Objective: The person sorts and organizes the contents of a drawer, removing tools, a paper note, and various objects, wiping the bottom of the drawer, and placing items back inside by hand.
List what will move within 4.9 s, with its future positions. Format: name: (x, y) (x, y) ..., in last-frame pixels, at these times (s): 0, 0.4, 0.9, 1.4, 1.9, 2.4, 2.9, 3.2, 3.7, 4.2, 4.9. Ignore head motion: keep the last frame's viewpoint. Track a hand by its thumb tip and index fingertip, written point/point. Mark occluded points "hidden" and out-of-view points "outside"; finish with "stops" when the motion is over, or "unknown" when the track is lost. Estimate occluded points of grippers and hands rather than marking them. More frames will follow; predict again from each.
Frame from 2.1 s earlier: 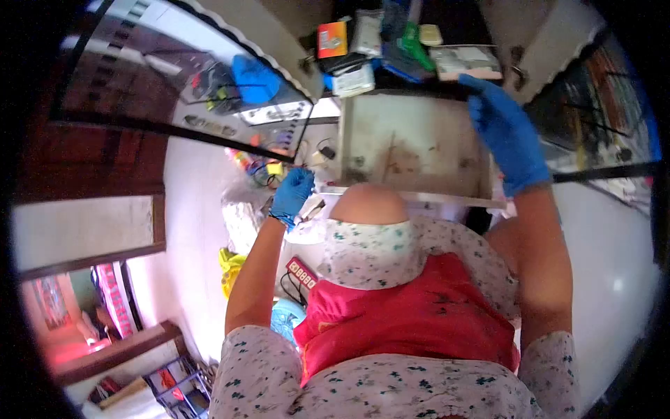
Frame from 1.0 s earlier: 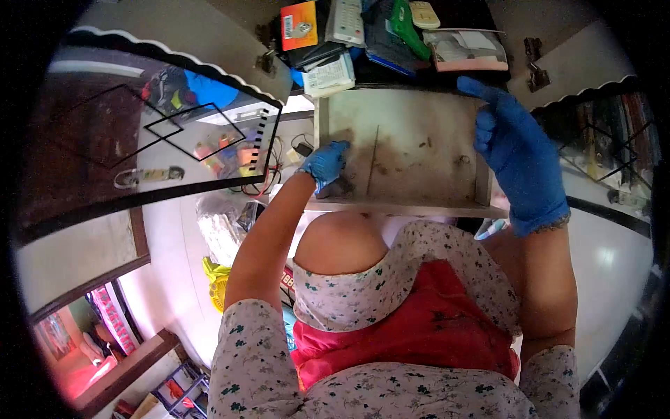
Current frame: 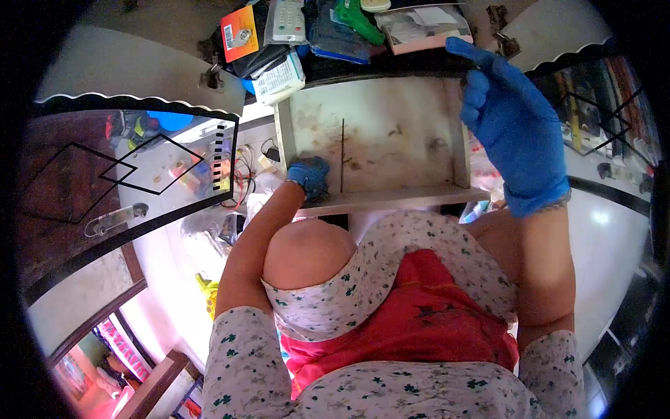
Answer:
thin dark metal rod: (342, 155) (342, 155) (343, 156) (387, 178) stops
left hand: (323, 180)/(321, 174) (316, 178)/(316, 173) (342, 169)/(349, 151) (340, 177)/(349, 166) (303, 142)/(310, 121) (349, 102)/(349, 83) (347, 90)/(366, 83) (355, 92)/(375, 84) (339, 109)/(357, 106) (385, 114)/(392, 111) (412, 133)/(411, 115)
right hand: (512, 74)/(466, 53) (511, 74)/(460, 55) (505, 77)/(459, 59) (497, 72)/(460, 56) (479, 72)/(451, 59) (529, 80)/(454, 61) (429, 68)/(362, 109) (442, 76)/(342, 101) (375, 112)/(330, 122) (393, 107)/(368, 116) (404, 95)/(395, 107)

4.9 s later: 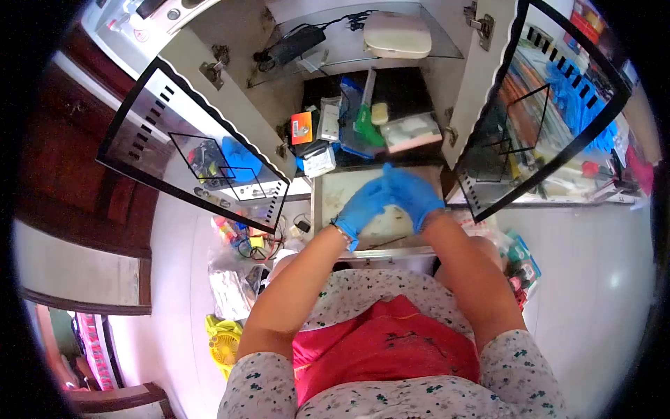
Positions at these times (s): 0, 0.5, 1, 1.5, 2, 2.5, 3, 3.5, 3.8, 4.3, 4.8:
pink cardboard box: (410, 132) (410, 132) (410, 132) (410, 132) (424, 129) (426, 138) (411, 108) (412, 156) (404, 161) (373, 160) (370, 173)
left hand: (387, 190)/(390, 183) (394, 192)/(397, 186) (386, 191)/(381, 176) (422, 135)/(417, 105) (421, 142)/(422, 114) (421, 156)/(409, 126) (414, 123)/(399, 96) (415, 176)/(395, 136) (400, 169)/(384, 144) (387, 158)/(371, 135) (374, 160)/(348, 136)
right hand: (385, 172)/(381, 179) (403, 165)/(401, 176) (404, 178)/(400, 182) (414, 170)/(404, 175) (427, 169)/(416, 172) (427, 173)/(422, 176) (424, 168)/(415, 172) (415, 158)/(401, 153) (413, 159)/(402, 154) (388, 164)/(404, 134) (387, 169)/(399, 138)

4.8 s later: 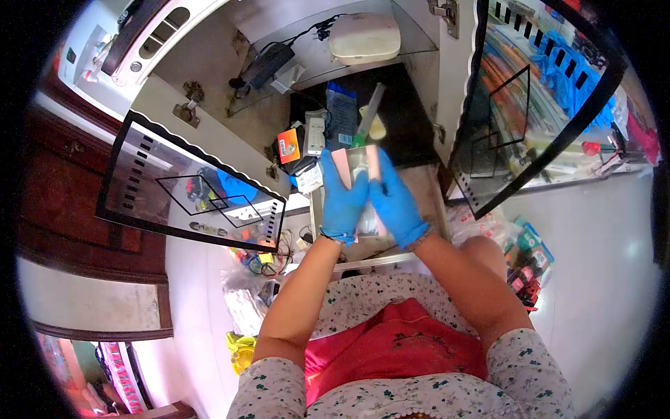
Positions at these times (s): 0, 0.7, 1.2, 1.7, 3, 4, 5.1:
pink cardboard box: (358, 186) (361, 187) (375, 194) (369, 197) (374, 199) (349, 194) (351, 225)
left hand: (360, 173)/(332, 151) (367, 171)/(333, 148) (369, 174)/(340, 148) (362, 173)/(337, 153) (371, 176)/(343, 152) (320, 158)/(337, 154) (355, 228)/(347, 227)
right hand: (373, 182)/(382, 148) (375, 180)/(392, 146) (381, 171)/(385, 173) (376, 180)/(380, 164) (378, 178)/(378, 175) (362, 211)/(360, 203) (403, 196)/(406, 188)

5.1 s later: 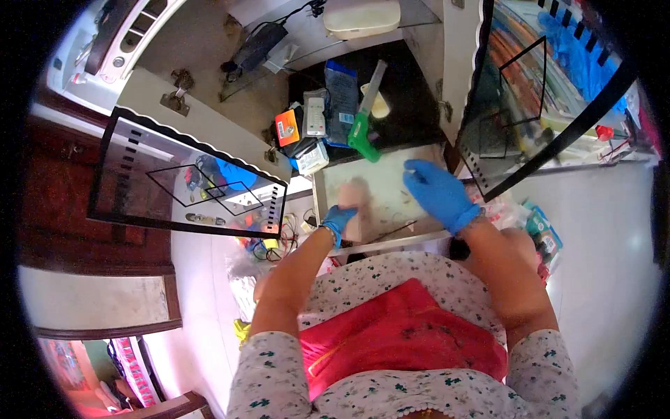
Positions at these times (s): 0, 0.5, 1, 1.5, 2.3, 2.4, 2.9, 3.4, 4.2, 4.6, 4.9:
pink cardboard box: (354, 207) (337, 186) (335, 185) (330, 182) (334, 178) stops
small saw with green handle: (359, 132) (359, 132) (359, 132) (359, 132) (359, 132) (359, 132) (363, 131) (327, 188) (391, 200) stops
left hand: (359, 211)/(350, 209) (339, 182)/(328, 175) (348, 206)/(341, 186) (338, 186)/(340, 175) (350, 205)/(347, 192) (352, 194)/(355, 185) (373, 140)/(374, 143) (322, 210)/(325, 206) (398, 215)/(400, 217) (408, 223)/(400, 229) (403, 213)/(387, 209)
right hand: (407, 177)/(410, 168) (407, 168)/(406, 160) (400, 173)/(396, 165) (407, 171)/(403, 164) (400, 161)/(397, 157) (397, 166)/(393, 156) (426, 153)/(419, 148) (443, 151)/(432, 152) (453, 149)/(440, 151) stops

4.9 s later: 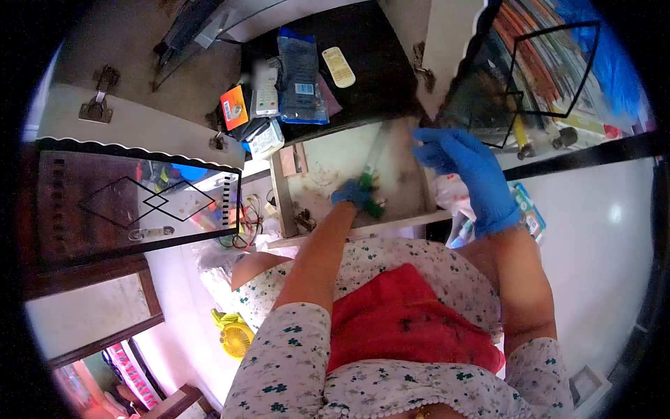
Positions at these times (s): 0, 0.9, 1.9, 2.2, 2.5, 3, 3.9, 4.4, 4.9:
small saw with green handle: (366, 183) (382, 186) (400, 183) (405, 183) (391, 187) (396, 192) (400, 197) stops
small cream remote: (338, 67) (338, 67) (338, 67) (338, 67) (338, 67) (338, 67) (343, 62) (396, 186) (401, 139)
left hand: (376, 193)/(356, 187) (390, 199)/(385, 196) (417, 192)/(404, 184) (424, 200)/(419, 191) (422, 200)/(419, 187) (404, 173)/(382, 156) (357, 83)/(355, 76) (389, 195)/(401, 177) (406, 165)/(408, 147)
right hand: (446, 136)/(424, 135) (439, 143)/(419, 141) (441, 146)/(423, 141) (448, 148)/(430, 143) (448, 150)/(426, 148) (447, 148)/(428, 146) (424, 138)/(407, 141) (455, 118)/(428, 117) (453, 135)/(433, 133)

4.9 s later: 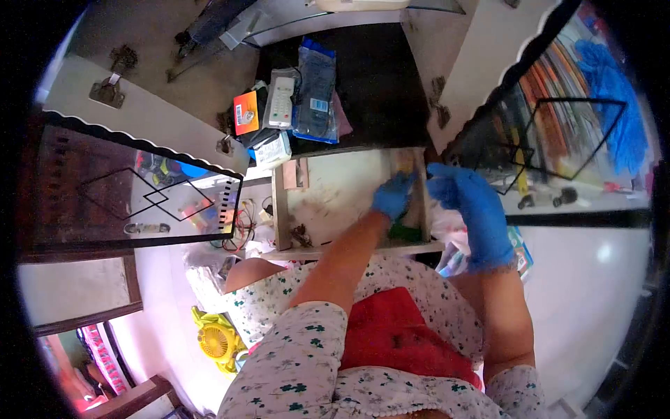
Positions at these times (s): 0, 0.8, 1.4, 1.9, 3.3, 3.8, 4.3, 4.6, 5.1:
white remote in plastic sleeve: (281, 101) (281, 101) (278, 94) (293, 148) (385, 181) (394, 187) (404, 187) (400, 189) (390, 202)
left hand: (406, 193)/(410, 176) (405, 189)/(409, 183) (275, 123)/(281, 93) (245, 170)/(245, 159) (267, 168)/(261, 157) (290, 203)/(292, 199) (304, 167)/(298, 169) (296, 181)/(295, 178) (333, 191)/(338, 185)
right hand: (459, 177)/(440, 172) (430, 179)/(413, 174) (405, 179)/(392, 176) (359, 162)/(329, 186) (392, 146)/(376, 145) (407, 146)/(394, 149) (418, 154)/(404, 153) (412, 155)/(398, 155) (399, 167)/(385, 167)

